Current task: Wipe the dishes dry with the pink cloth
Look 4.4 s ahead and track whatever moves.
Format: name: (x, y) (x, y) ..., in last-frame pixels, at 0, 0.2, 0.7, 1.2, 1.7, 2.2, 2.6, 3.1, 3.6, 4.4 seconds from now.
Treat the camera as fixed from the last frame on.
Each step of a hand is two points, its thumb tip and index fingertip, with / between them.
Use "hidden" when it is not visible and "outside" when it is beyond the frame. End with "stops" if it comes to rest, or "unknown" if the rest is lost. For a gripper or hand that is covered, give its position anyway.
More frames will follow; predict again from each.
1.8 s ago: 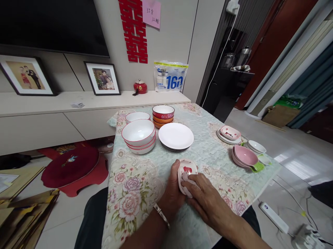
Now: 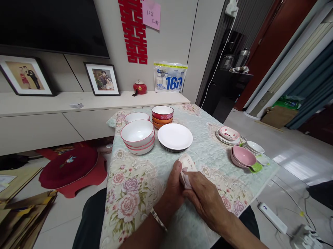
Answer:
small white dish with red pattern: (188, 172) (189, 174) (190, 178) (188, 178) (186, 176) (187, 177) (186, 174) (186, 174) (185, 172) (182, 171)
pink cloth: (186, 177) (186, 178) (195, 167) (190, 171) (185, 170) (186, 172) (183, 175) (185, 174) (187, 173) (183, 171)
left hand: (180, 161)/(192, 162) (178, 159)/(196, 166) (180, 159)/(197, 161) (183, 160)/(194, 166) (179, 158)/(192, 164) (178, 158)/(193, 165) (175, 157)/(192, 164) (177, 158)/(192, 164) (178, 158)/(191, 162) (173, 156)/(186, 160)
right hand: (186, 189)/(182, 178) (190, 190)/(181, 181) (197, 172)/(190, 168) (191, 180)/(189, 182) (188, 174)/(183, 169) (189, 174)/(181, 168) (188, 180)/(180, 179) (188, 180)/(183, 179) (188, 179)/(183, 177) (188, 177)/(181, 177)

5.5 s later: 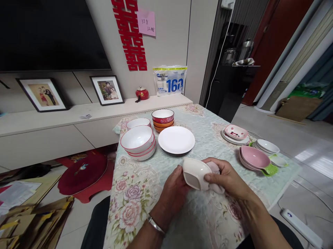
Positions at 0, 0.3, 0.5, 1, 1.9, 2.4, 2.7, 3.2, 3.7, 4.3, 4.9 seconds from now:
small white dish with red pattern: (197, 174) (194, 171) (192, 171) (189, 170) (186, 170) (188, 170) (196, 172) (198, 174) (198, 177) (195, 172) (196, 177)
pink cloth: (215, 176) (214, 170) (210, 161) (185, 161) (187, 161) (189, 167) (197, 169) (217, 178) (206, 180) (213, 178) (211, 168)
left hand: (181, 165)/(192, 166) (188, 171)/(193, 162) (191, 172)/(193, 162) (193, 173)/(196, 171) (186, 169)/(190, 160) (193, 174)/(195, 168) (199, 179)/(201, 175) (197, 180)/(200, 170) (196, 179)/(196, 184) (187, 171)/(193, 171) (189, 175)/(192, 183)
right hand: (204, 177)/(198, 167) (206, 167)/(202, 157) (202, 162)/(201, 154) (183, 177)/(176, 172) (189, 175)/(183, 168) (187, 177)/(185, 180) (194, 169)/(193, 171) (207, 156)/(203, 156) (198, 177)/(191, 174) (206, 155)/(202, 159) (203, 163)/(199, 163)

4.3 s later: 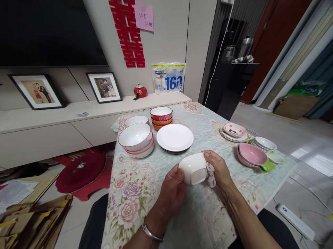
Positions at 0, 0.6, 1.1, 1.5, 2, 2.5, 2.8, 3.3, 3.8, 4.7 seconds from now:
small white dish with red pattern: (193, 169) (193, 174) (195, 173) (187, 171) (186, 170) (186, 168) (189, 166) (191, 168) (191, 171) (193, 176)
pink cloth: (211, 175) (209, 164) (212, 174) (189, 169) (206, 165) (200, 165) (189, 166) (206, 174) (208, 165) (209, 166)
left hand: (185, 168)/(191, 168) (187, 172)/(190, 180) (190, 171)/(194, 172) (191, 172)/(192, 178) (184, 167)/(186, 173) (181, 166)/(184, 169) (186, 168)/(188, 173) (183, 167)/(187, 170) (188, 170)/(189, 177) (188, 171)/(191, 175)
right hand: (205, 152)/(200, 156) (201, 160)/(197, 160) (203, 154)/(201, 158) (192, 170)/(186, 165) (198, 159)/(196, 159) (198, 163)/(194, 163) (190, 173)/(185, 173) (202, 154)/(200, 156) (200, 161)/(197, 158) (202, 162)/(199, 162)

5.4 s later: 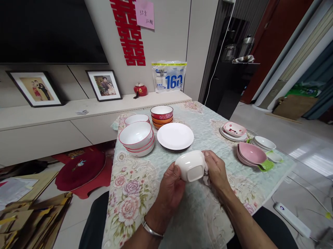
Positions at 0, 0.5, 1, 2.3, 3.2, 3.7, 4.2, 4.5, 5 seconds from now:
small white dish with red pattern: (190, 166) (189, 166) (204, 182) (234, 126) stops
pink cloth: (207, 175) (204, 179) (193, 166) stops
plain white round plate: (175, 136) (175, 136) (175, 136) (175, 136) (175, 136) (175, 136) (179, 138) (182, 141) (183, 169)
left hand: (180, 163)/(186, 160) (176, 161)/(181, 157) (191, 175)/(196, 177) (197, 174)/(199, 173) (183, 165)/(183, 164) (182, 167)/(182, 165) (173, 157)/(178, 157) (171, 156)/(179, 155) (175, 183)/(174, 157)
right hand: (205, 153)/(198, 156) (203, 157)/(195, 156) (212, 182)/(212, 187) (232, 132)/(234, 129) (197, 151)/(195, 153) (188, 152)/(179, 148) (190, 150)/(184, 150) (196, 154)/(188, 153) (209, 185)/(198, 180)

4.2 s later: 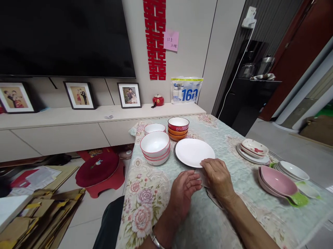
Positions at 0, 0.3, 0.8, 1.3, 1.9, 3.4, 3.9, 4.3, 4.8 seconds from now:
pink cloth: (209, 190) (209, 190) (208, 186) (206, 183) (197, 199) (193, 194) (169, 213) (171, 192) (181, 206)
plain white round plate: (195, 152) (198, 156) (200, 186) (187, 228) (192, 226) (192, 232) (191, 233) (192, 233) (191, 231)
left hand: (189, 171)/(194, 172) (187, 170)/(195, 170) (193, 200)/(190, 171) (176, 248)/(175, 206) outside/(181, 201) outside/(183, 204) outside/(185, 213) outside/(183, 206) (174, 210)/(185, 204)
right hand: (207, 167)/(200, 165) (214, 172)/(205, 169) (227, 209)/(217, 201) (214, 193)/(209, 186) (198, 197)/(196, 192) (193, 189)/(193, 188) (169, 206)/(164, 203) (173, 189)/(171, 186) (182, 201)/(180, 201)

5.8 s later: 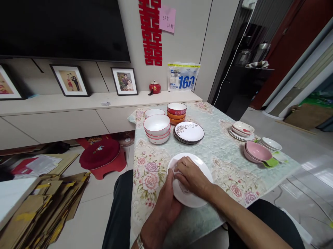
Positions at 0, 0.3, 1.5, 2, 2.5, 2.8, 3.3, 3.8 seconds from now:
pink cloth: (178, 174) (180, 158) (193, 185) (185, 157) (186, 180) (191, 163) (178, 171) (188, 153)
plain white round plate: (190, 180) (189, 179) (188, 179) (189, 177) (189, 179) (189, 179) (190, 179) (192, 171)
left hand: (174, 168)/(183, 165) (173, 168)/(178, 165) (171, 168)/(184, 166) (170, 168)/(178, 164) (171, 168)/(184, 167) (171, 168)/(178, 165) (171, 168)/(183, 164) (177, 159)/(185, 156)
right hand: (176, 174)/(176, 174) (180, 158)/(180, 158) (192, 190)/(192, 193) (186, 157)/(186, 157) (189, 184)/(187, 184) (193, 161)/(191, 162) (186, 184)/(178, 177) (195, 160)/(188, 154)

